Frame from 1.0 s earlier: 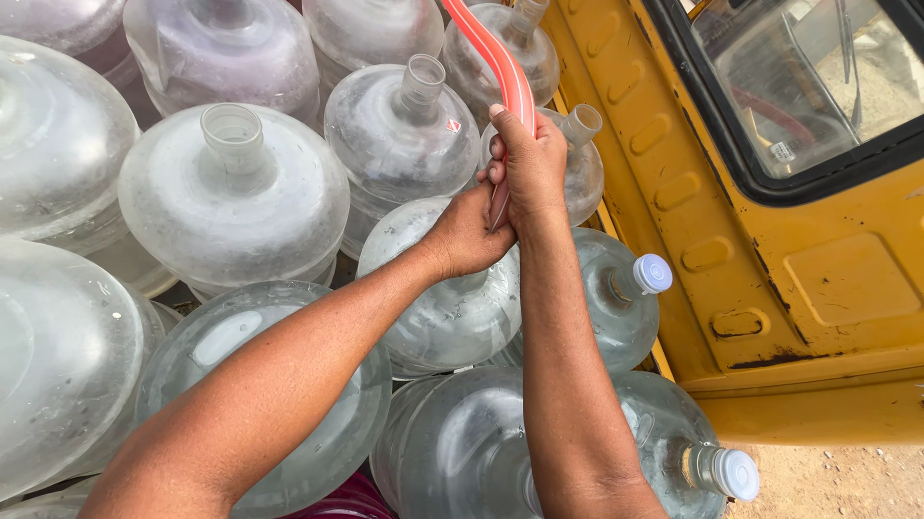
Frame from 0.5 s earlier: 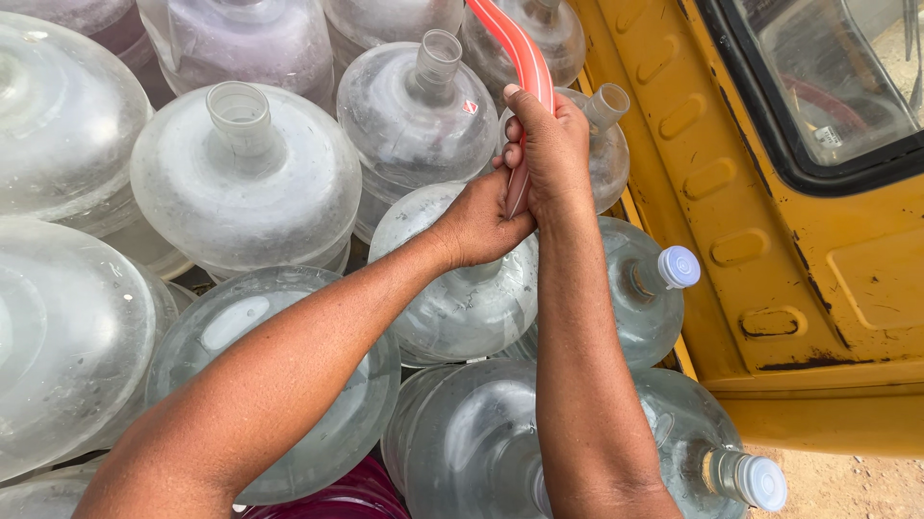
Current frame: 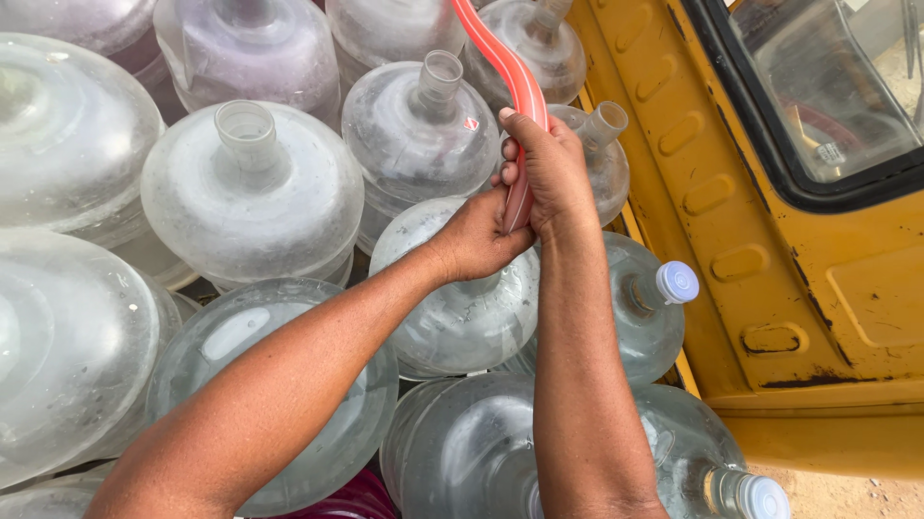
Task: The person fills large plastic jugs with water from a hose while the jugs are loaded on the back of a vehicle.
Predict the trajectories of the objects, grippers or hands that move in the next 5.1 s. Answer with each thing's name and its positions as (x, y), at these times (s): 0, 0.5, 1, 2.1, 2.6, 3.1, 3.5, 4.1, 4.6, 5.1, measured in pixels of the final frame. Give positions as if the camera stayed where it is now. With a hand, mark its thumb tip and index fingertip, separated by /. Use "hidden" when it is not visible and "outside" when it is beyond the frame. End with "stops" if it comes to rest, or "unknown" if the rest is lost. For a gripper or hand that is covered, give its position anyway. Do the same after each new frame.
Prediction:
left hand: (536, 234)/(535, 212) (540, 231)/(542, 200) (538, 229)/(538, 184) (538, 239)/(538, 217) (532, 247)/(540, 217) (536, 246)/(529, 220) (539, 244)/(536, 212) (542, 244)/(537, 217) (543, 246)/(534, 223) (535, 249)/(529, 225)
right hand: (505, 111)/(509, 121) (510, 111)/(516, 123) (519, 98)/(521, 111) (521, 106)/(522, 116) (519, 109)/(518, 120) (507, 121)/(510, 124) stops

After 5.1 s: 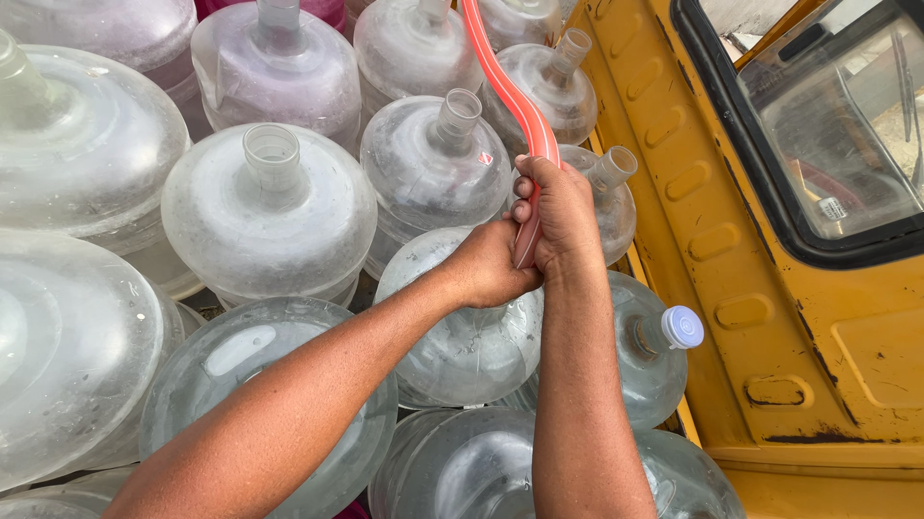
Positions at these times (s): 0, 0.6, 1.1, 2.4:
red striped hose: (534, 124) (534, 121) (533, 122) (556, 102)
left hand: (542, 281)/(537, 257) (550, 277)/(537, 246) (539, 279)/(535, 251) (557, 270)/(546, 237)
right hand: (522, 158)/(523, 163) (519, 159)/(522, 162) (523, 156)/(524, 160) (548, 125)/(541, 139)

